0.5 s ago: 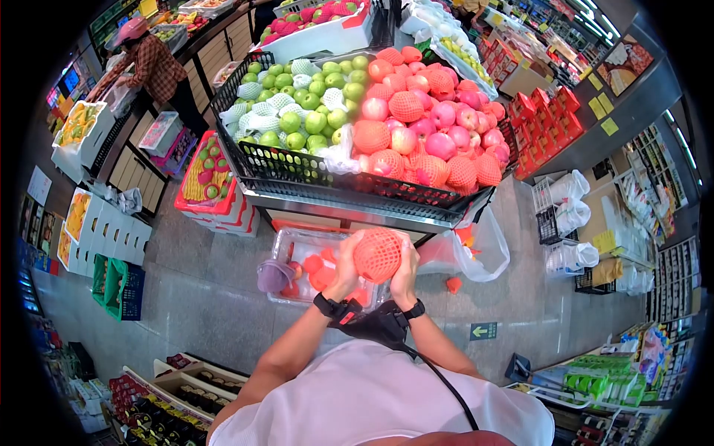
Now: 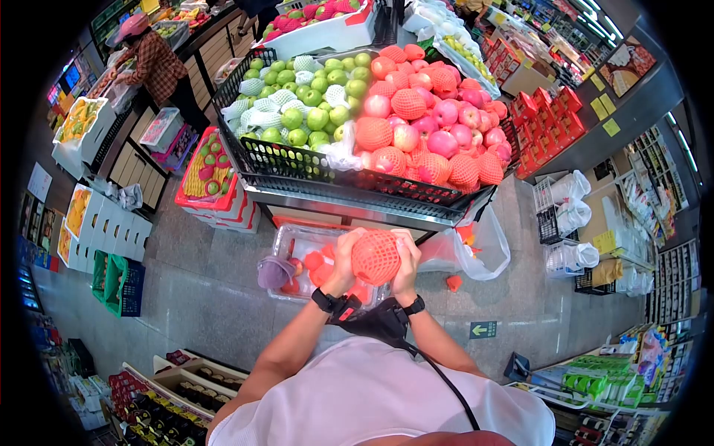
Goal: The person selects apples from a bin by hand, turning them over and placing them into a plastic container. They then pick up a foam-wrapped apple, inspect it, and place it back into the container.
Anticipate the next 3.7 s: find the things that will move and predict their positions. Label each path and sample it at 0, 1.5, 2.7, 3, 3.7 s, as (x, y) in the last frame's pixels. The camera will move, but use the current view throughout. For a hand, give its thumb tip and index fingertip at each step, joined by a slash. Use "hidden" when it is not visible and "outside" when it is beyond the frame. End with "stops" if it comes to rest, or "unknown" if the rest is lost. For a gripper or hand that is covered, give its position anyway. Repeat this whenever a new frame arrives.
apple in red foam net: (376, 256) (384, 254) (371, 237) (365, 231) (372, 232)
left hand: (357, 229)/(370, 239) (364, 228)/(376, 231) (354, 225)/(366, 216) (352, 223)/(360, 208) (359, 219)/(366, 208)
right hand: (400, 239)/(389, 238) (409, 239)/(403, 237) (392, 226)/(394, 218) (382, 228)/(384, 213) (387, 229)/(387, 211)

